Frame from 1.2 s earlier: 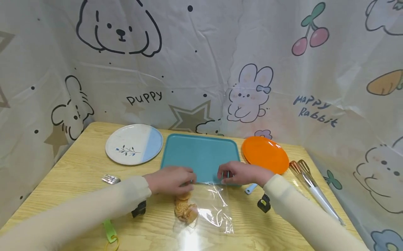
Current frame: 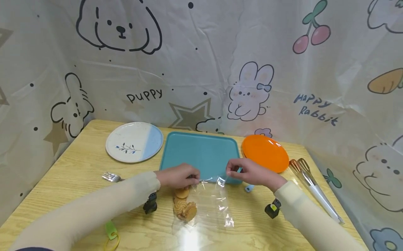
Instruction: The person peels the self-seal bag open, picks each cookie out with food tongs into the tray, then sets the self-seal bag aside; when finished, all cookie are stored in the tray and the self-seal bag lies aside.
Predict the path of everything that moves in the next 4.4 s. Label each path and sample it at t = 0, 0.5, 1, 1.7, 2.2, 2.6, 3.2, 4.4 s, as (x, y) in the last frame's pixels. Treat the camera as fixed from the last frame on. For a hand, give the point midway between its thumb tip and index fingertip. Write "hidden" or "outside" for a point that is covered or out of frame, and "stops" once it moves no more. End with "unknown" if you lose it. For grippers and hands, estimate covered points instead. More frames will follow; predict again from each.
right hand: (225, 173) (224, 183) (229, 187) (233, 196) (227, 203) (226, 200) (227, 197) (234, 212)

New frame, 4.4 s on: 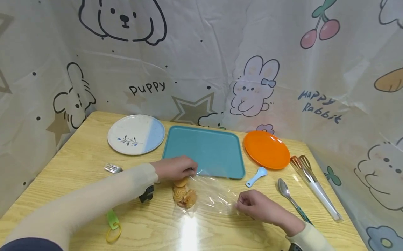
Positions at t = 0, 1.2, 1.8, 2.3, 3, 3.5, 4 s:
left hand: (194, 173) (191, 181) (188, 189) (187, 188) (185, 176) (185, 180) (183, 179)
right hand: (235, 207) (221, 193) stops

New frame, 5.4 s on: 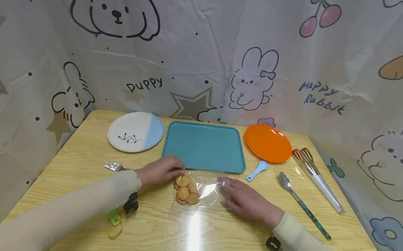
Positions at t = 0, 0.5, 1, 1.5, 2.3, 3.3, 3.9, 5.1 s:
metal food tongs: (317, 180) (317, 180) (318, 180) (329, 169) (262, 192) (228, 191) (244, 192) (210, 131)
sunburst-shaped cookie: hidden hidden hidden hidden hidden (193, 200) (208, 196) (181, 127)
right hand: (219, 190) (245, 180) (315, 178) (327, 172) (259, 191) (229, 192) (247, 196) (208, 133)

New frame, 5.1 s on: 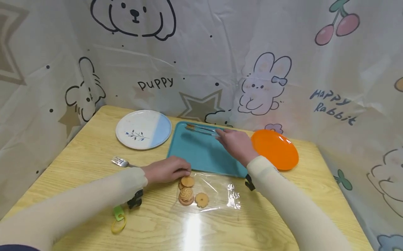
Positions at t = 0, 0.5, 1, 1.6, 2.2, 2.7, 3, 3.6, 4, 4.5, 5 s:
metal food tongs: (219, 133) (218, 136) (255, 157) (273, 200) (246, 204) (246, 202) (272, 201) (251, 153) (238, 143) (241, 146) (278, 188)
scalloped cookie with holes: (201, 200) (201, 200) (201, 200) (201, 200) (201, 200) (204, 196) (231, 190) (221, 141) (210, 133) stops
right hand: (216, 135) (218, 137) (254, 161) (272, 202) (249, 207) (249, 205) (275, 203) (250, 159) (237, 145) (240, 148) (277, 191)

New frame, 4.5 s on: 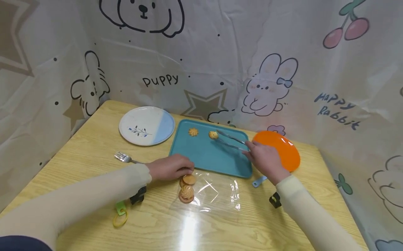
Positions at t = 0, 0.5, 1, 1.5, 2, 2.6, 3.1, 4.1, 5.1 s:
metal food tongs: (244, 146) (280, 189) (270, 206) (243, 199) (232, 194) (231, 193) (229, 194) (284, 204) (255, 153)
smooth round cookie: (189, 179) (189, 179) (189, 179) (189, 179) (189, 179) (189, 179) (188, 180) (241, 175) (229, 139)
right hand: (242, 148) (279, 192) (272, 209) (244, 202) (235, 199) (232, 198) (231, 198) (282, 206) (258, 160)

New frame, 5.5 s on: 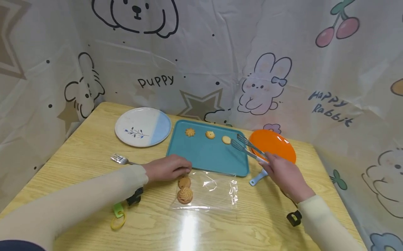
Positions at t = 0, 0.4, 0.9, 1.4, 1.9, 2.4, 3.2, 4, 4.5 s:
metal food tongs: (261, 157) (279, 186) (267, 201) (239, 198) (228, 193) (225, 195) (284, 204) (223, 162) (231, 157)
ridged round cookie: (185, 194) (185, 194) (185, 194) (185, 194) (185, 194) (185, 192) (241, 186) (191, 151) (186, 152)
right hand: (261, 164) (278, 191) (268, 205) (242, 201) (233, 197) (231, 199) (284, 206) (225, 166) (233, 163)

